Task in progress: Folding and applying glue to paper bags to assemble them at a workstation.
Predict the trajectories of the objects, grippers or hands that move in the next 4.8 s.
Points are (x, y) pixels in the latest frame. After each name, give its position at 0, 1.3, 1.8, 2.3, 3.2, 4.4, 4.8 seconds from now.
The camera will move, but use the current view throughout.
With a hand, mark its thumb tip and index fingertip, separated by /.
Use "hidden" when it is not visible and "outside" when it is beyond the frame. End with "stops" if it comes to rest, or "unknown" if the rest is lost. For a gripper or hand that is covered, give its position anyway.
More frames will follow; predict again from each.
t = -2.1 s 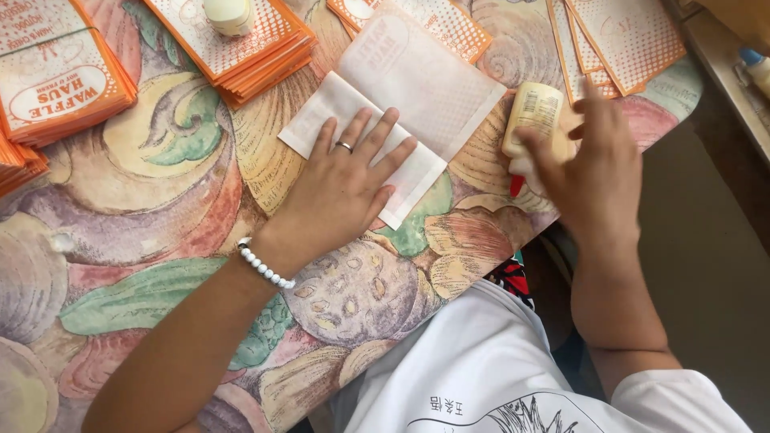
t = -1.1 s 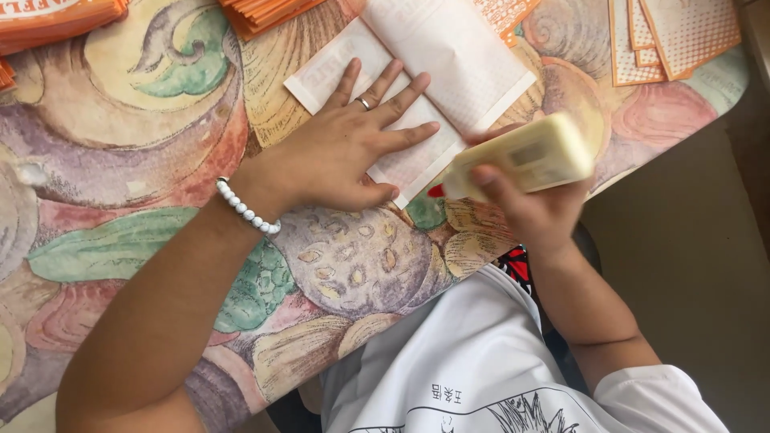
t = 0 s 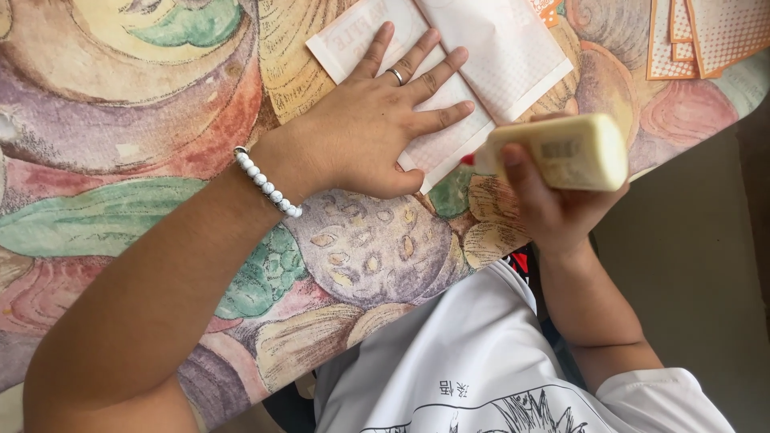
glue bottle with red tip: (551, 153) (545, 150) (576, 129) (599, 111) (630, 98) (614, 149) (488, 203)
orange and white Waffle Haus paper bag: (443, 63) (449, 64) (449, 65) (447, 64) (443, 60) (411, 84) (414, 96)
left hand: (423, 179)/(473, 106) (428, 177)/(474, 105) (420, 179)/(474, 104) (420, 180)/(474, 105) (424, 180)/(473, 101) (424, 184)/(450, 150) (415, 201)/(437, 167)
right hand: (509, 147)/(537, 128) (512, 141)/(534, 124) (540, 116)/(562, 114) (567, 97)/(588, 106) (605, 78)/(636, 84) (604, 144)/(599, 128) (449, 213)/(467, 183)

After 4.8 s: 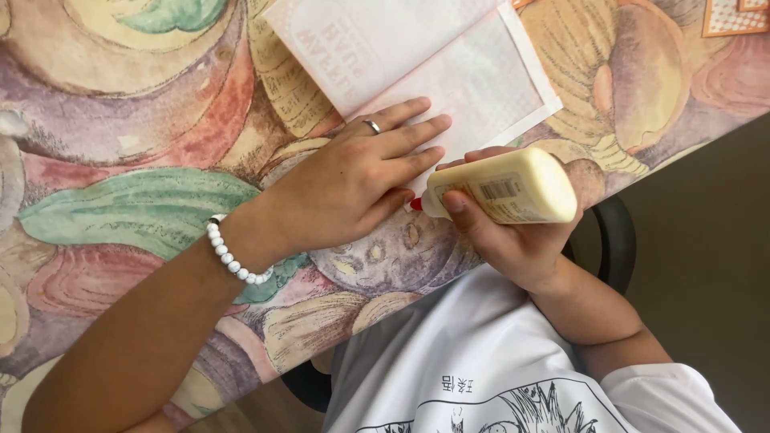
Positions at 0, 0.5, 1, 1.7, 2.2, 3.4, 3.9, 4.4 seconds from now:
glue bottle with red tip: (499, 188) (490, 205) (490, 205) (610, 135) (628, 124) (641, 119) (695, 85) (693, 65)
orange and white Waffle Haus paper bag: (415, 72) (415, 70) (414, 71) (421, 74) (416, 70) (413, 72) (411, 70) (424, 86)
right hand: (456, 199)/(476, 166) (459, 206)/(482, 169) (461, 205)/(494, 166) (581, 123)/(650, 116) (600, 111)/(655, 107) (616, 109)/(701, 114) (675, 75)/(736, 89) (680, 40)/(690, 54)

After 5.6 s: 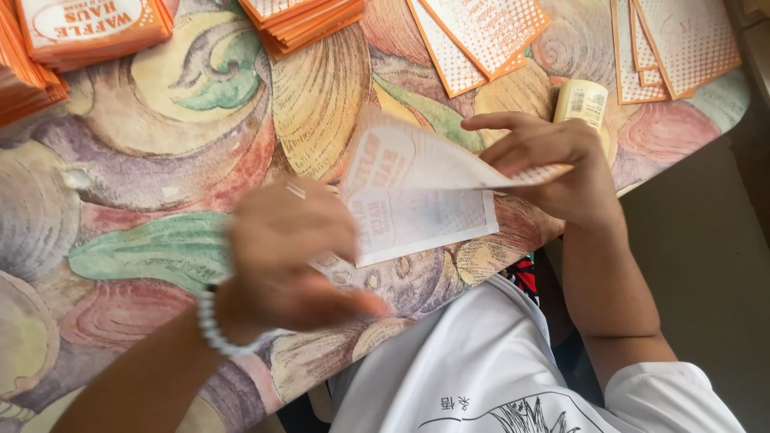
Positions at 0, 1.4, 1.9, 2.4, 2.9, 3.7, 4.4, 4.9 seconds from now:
orange and white Waffle Haus paper bag: (421, 186) (462, 161) (473, 171) (446, 193) (445, 214) (443, 185) (434, 152) (419, 187)
left hand: (372, 292)/(346, 262) (408, 183)/(409, 128) (427, 161)/(427, 139) (416, 164)/(418, 147) (411, 195)/(418, 182) (383, 152)/(376, 139) (346, 123)/(335, 119) (391, 248)/(382, 193)
right hand: (486, 196)/(482, 183) (479, 156)/(565, 32) (521, 153)/(651, 43) (468, 186)/(503, 90) (463, 190)/(481, 186) (495, 205)/(517, 104) (527, 120)/(571, 62) (459, 132)/(447, 115)

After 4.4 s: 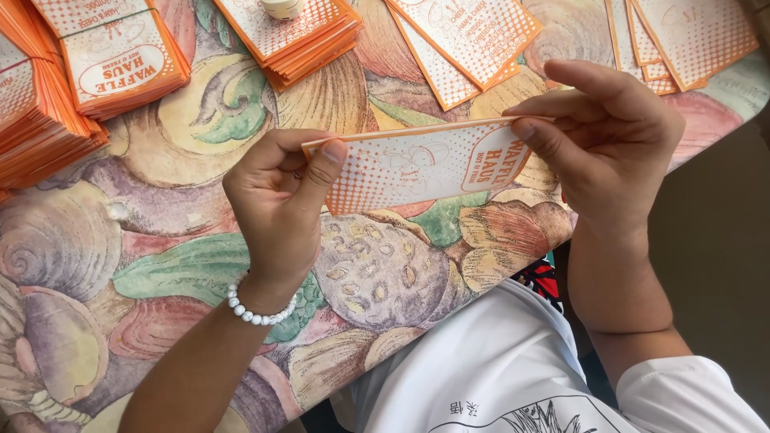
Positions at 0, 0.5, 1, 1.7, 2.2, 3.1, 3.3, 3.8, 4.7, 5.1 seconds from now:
orange and white Waffle Haus paper bag: (423, 165) (411, 189) (378, 200) (418, 166) (408, 177) (414, 193) (423, 200) (478, 240) (671, 24) (671, 24)
orange and white Waffle Haus paper bag: (472, 31) (472, 31) (472, 31) (472, 31) (472, 31) (472, 31) (472, 31) (472, 31) (472, 31) (457, 7)
left hand: (337, 145)/(328, 141) (394, 257)/(384, 205) (400, 265)/(388, 202) (389, 260)/(379, 204) (388, 257)/(377, 202) (393, 247)/(374, 217) (392, 251)/(380, 220) (431, 344)/(425, 299) (427, 291)/(429, 273) (415, 282)/(420, 261)
right hand: (514, 127)/(551, 68) (455, 142)/(441, 126) (425, 190)/(408, 162) (392, 208)/(386, 185) (451, 176)/(440, 158) (493, 274)/(495, 210) (494, 294)/(496, 217) (493, 292)/(511, 224) (574, 8)/outside (512, 28)/outside

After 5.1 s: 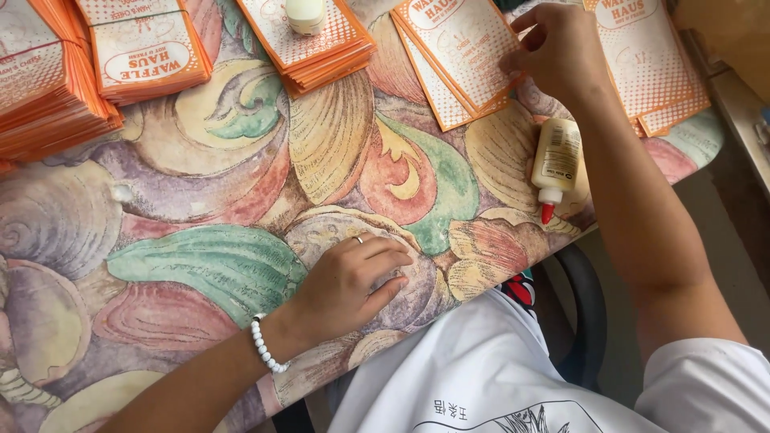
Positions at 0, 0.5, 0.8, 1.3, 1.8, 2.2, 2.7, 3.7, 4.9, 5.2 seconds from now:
glue bottle with red tip: (556, 161) (556, 161) (556, 161) (556, 161) (562, 158) (626, 161) (478, 213) (504, 206) (477, 231) (525, 193)
orange and white Waffle Haus paper bag: (461, 38) (426, 85) (405, 124) (435, 123) (443, 129) (437, 137) (437, 139) (434, 136) stops
left hand: (404, 280)/(410, 262) (395, 187)/(389, 160) (412, 154)/(401, 155) (384, 184)/(388, 177) (417, 211)/(452, 168) (417, 233)/(462, 165) (416, 232)/(460, 165) (418, 232)/(463, 164) (426, 231)/(460, 160) (419, 231)/(462, 162)
right hand: (507, 63)/(517, 35) (469, 117)/(475, 126) (440, 156)/(465, 157) (498, 109)/(531, 87) (545, 157)/(555, 133) (669, 150)/(615, 129) (453, 217)/(473, 191) (468, 206)/(485, 195) (450, 225)/(468, 214) (496, 188)/(546, 188)

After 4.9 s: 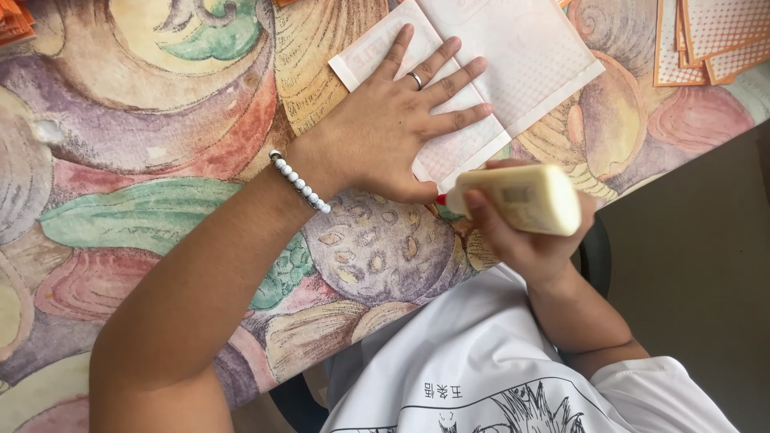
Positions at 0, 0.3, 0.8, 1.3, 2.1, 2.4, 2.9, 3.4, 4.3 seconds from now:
glue bottle with red tip: (515, 197) (580, 153) (603, 140) (593, 141) (662, 109) (639, 138) (515, 219) (497, 238) (544, 206)
orange and white Waffle Haus paper bag: (472, 70) (470, 69) (468, 69) (466, 68) (388, 120) (396, 121) (415, 117) (412, 119) (427, 114)
left hand: (445, 194)/(492, 107) (436, 192)/(494, 110) (436, 193)/(494, 108) (436, 193)/(495, 109) (412, 174)/(434, 128) (440, 180)/(450, 124) (425, 220)/(445, 168) (419, 228)/(444, 167) (416, 229)/(445, 167)
right hand: (478, 188)/(499, 175) (536, 145)/(606, 147) (562, 127)/(643, 143) (558, 123)/(592, 121) (638, 96)/(723, 85) (607, 129)/(644, 111) (475, 224)/(493, 198) (459, 239)/(493, 209) (507, 194)/(529, 183)

